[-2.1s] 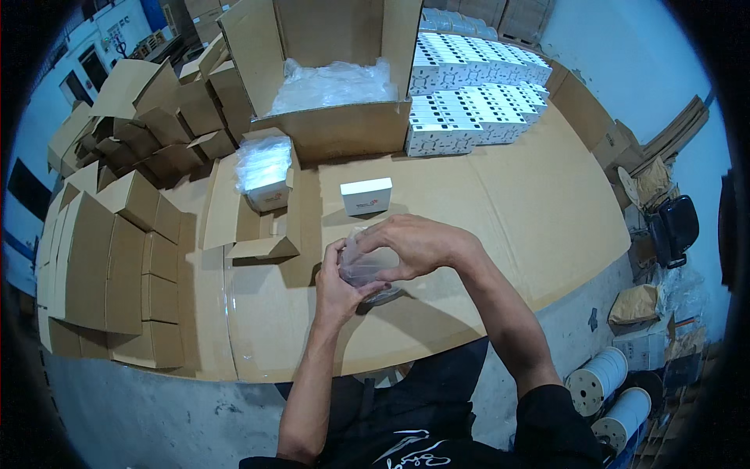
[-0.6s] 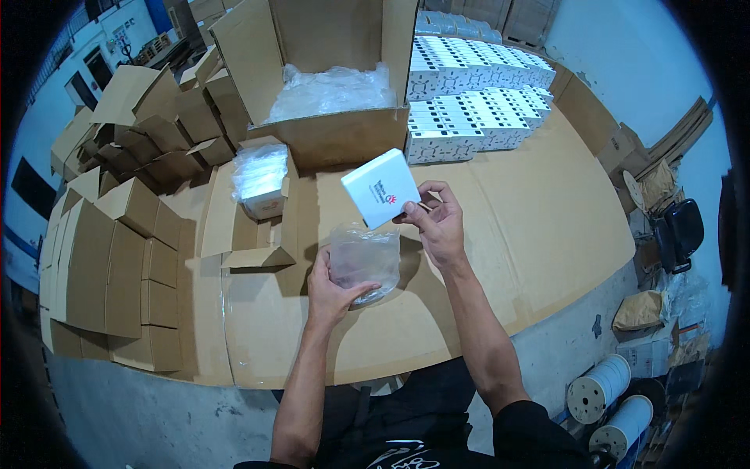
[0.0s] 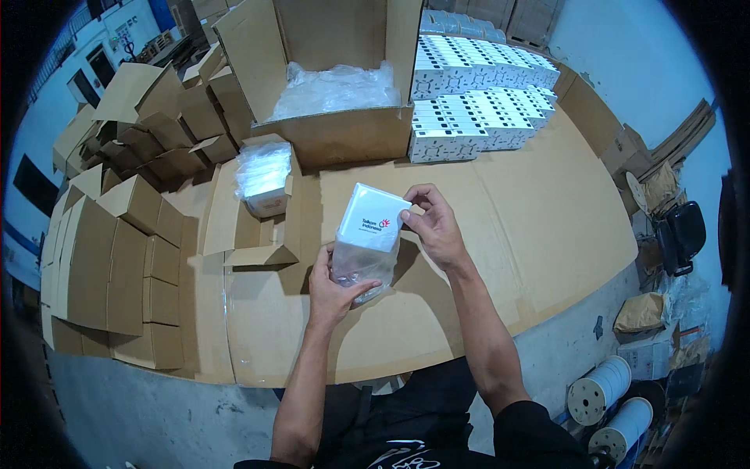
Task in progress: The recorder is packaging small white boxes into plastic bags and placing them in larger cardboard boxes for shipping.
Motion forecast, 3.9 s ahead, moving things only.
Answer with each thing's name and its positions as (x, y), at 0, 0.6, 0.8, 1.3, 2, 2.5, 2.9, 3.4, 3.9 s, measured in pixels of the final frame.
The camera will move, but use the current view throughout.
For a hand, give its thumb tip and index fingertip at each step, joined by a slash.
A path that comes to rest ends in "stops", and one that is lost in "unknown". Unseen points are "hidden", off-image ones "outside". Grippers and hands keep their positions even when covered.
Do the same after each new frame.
small white box with red logo: (373, 219) (367, 233) (364, 237) (356, 229) (364, 230) (363, 240) (364, 232) (365, 243) (369, 246)
clear plastic bag: (363, 265) (361, 264) (358, 263) (350, 247) (363, 229) (363, 238) (363, 230) (364, 238) (367, 243)
left hand: (380, 282)/(348, 249) (345, 241)/(343, 237) (338, 238)/(337, 234) (326, 223)/(321, 221) (322, 213)/(327, 208) (348, 225)/(349, 216) (345, 216)/(353, 215) (354, 233)/(353, 220) (354, 231)/(348, 233)
right hand: (401, 212)/(405, 198) (392, 223)/(397, 211) (392, 226)/(392, 219) (369, 237)/(365, 232) (376, 226)/(372, 208) (378, 227)/(370, 216) (385, 220)/(374, 208) (383, 235)/(375, 221) (388, 231)/(402, 234)

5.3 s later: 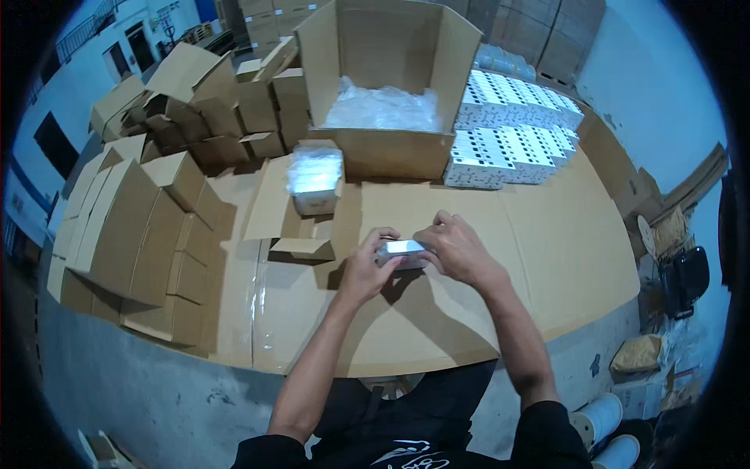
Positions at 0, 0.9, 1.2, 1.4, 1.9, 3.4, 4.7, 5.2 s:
small white box with red logo: (404, 254) (312, 200) (310, 205) stops
clear plastic bag: (403, 253) (311, 199) (309, 204) stops
small white box with red logo: hidden hidden hidden hidden hidden (562, 164) (402, 210) (409, 216)
left hand: (402, 260)/(393, 235) (390, 291)/(386, 278) (389, 292)/(385, 279) (389, 294)/(384, 280) (382, 292)/(381, 276) (419, 238)/(417, 228) (388, 220)/(392, 212) (391, 233)/(382, 194)
right hand: (424, 252)/(418, 243) (335, 190)/(331, 182) (336, 196)/(328, 187) (331, 198)/(320, 189) (323, 216)/(325, 179) (562, 167)/(567, 155) (417, 230)/(419, 221) (423, 232)/(433, 210)

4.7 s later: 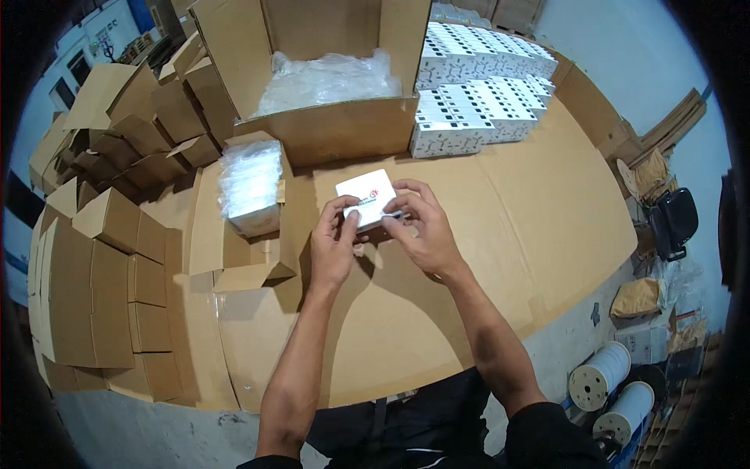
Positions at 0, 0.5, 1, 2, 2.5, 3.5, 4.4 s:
clear plastic bag: hidden hidden hidden (317, 75) (326, 33) (374, 253) (361, 258)
left hand: (353, 211)/(356, 200) (359, 225)/(340, 181) (363, 221)/(340, 180) (330, 75)/(322, 61) (316, 34)/(316, 33) (360, 260)/(365, 262) (326, 261)/(344, 263)
right hand: (389, 219)/(391, 207) (398, 217)/(405, 189) (403, 223)/(403, 190) (407, 231)/(410, 202) (411, 232)/(414, 202) (382, 274)/(383, 264) (409, 264)/(404, 271)

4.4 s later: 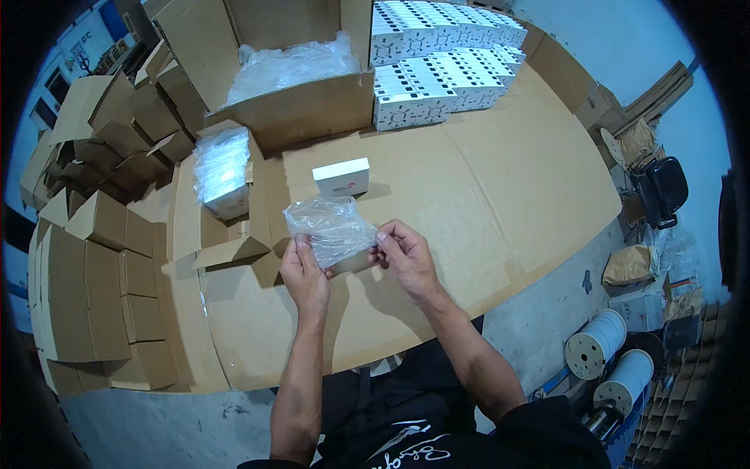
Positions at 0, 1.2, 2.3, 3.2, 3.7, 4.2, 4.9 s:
small white box with red logo: (341, 178) (341, 178) (341, 178) (341, 178) (341, 178) (345, 178) (358, 153)
clear plastic bag: (332, 231) (361, 253) (353, 246) (349, 238) (351, 233) (343, 227) (337, 224)
left hand: (299, 237)/(318, 238) (320, 237)/(327, 242) (364, 270)/(345, 240) (356, 268)/(338, 234) (354, 263)/(339, 235) (349, 257)/(331, 229) (341, 250)/(323, 224)
right hand: (378, 233)/(373, 241) (374, 247)/(369, 210) (354, 245)/(342, 219) (363, 261)/(327, 207) (373, 182)/(365, 168) (365, 184)/(356, 162) (389, 165)/(394, 160)

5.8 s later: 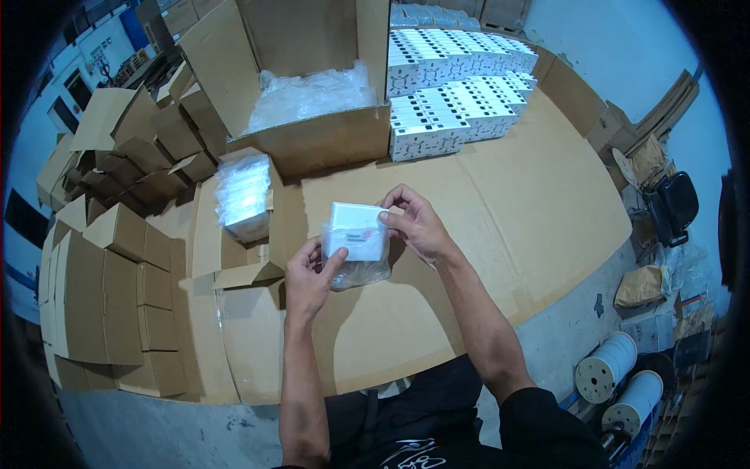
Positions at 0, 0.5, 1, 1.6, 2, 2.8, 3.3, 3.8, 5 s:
small white box with red logo: (357, 231) (353, 219) (351, 232) (355, 232) (358, 238) (364, 237) (365, 239) (366, 236) (252, 231)
clear plastic bag: (356, 256) (355, 243) (350, 227) (352, 227) (356, 234) (355, 235) (362, 240) (362, 237) (250, 230)
left hand: (341, 250)/(333, 237) (331, 228)/(329, 220) (312, 212)/(324, 201) (307, 219)/(319, 210) (346, 230)/(341, 220) (336, 222)/(322, 216) (365, 240)/(354, 216) (358, 263)/(347, 240) (359, 292)/(350, 271)
right hand: (381, 215)/(386, 208) (366, 220)/(361, 215) (375, 207)/(363, 193) (373, 208)/(362, 198) (370, 226)/(366, 220) (379, 228)/(369, 216) (379, 233)/(371, 223) (390, 226)/(384, 216) (274, 217)/(271, 210)

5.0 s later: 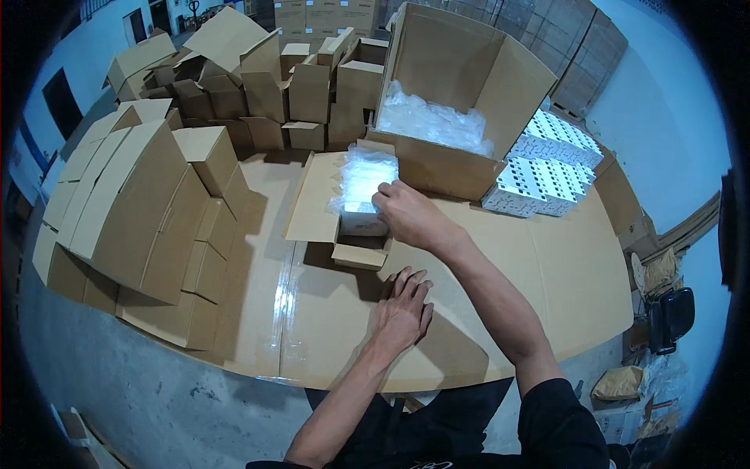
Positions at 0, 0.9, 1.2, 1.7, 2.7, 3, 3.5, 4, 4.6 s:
small white box with red logo: hidden hidden hidden hidden (579, 178) (527, 214) (448, 234) stops
left hand: (429, 305)/(429, 285) (416, 308)/(418, 286) (409, 308)/(413, 288) (409, 292)/(412, 279) (422, 283)/(422, 268) (442, 251)/(439, 238) (427, 236)/(426, 227) (424, 248)/(425, 222) (426, 251)/(423, 224)
right hand: (383, 214)/(383, 207) (413, 233)/(420, 190) (530, 241)/(529, 234) (571, 172)/(579, 152) (578, 186)/(586, 177) (529, 226)/(536, 211) (462, 251)/(462, 240) (460, 250)/(472, 232) (460, 260)/(470, 236)

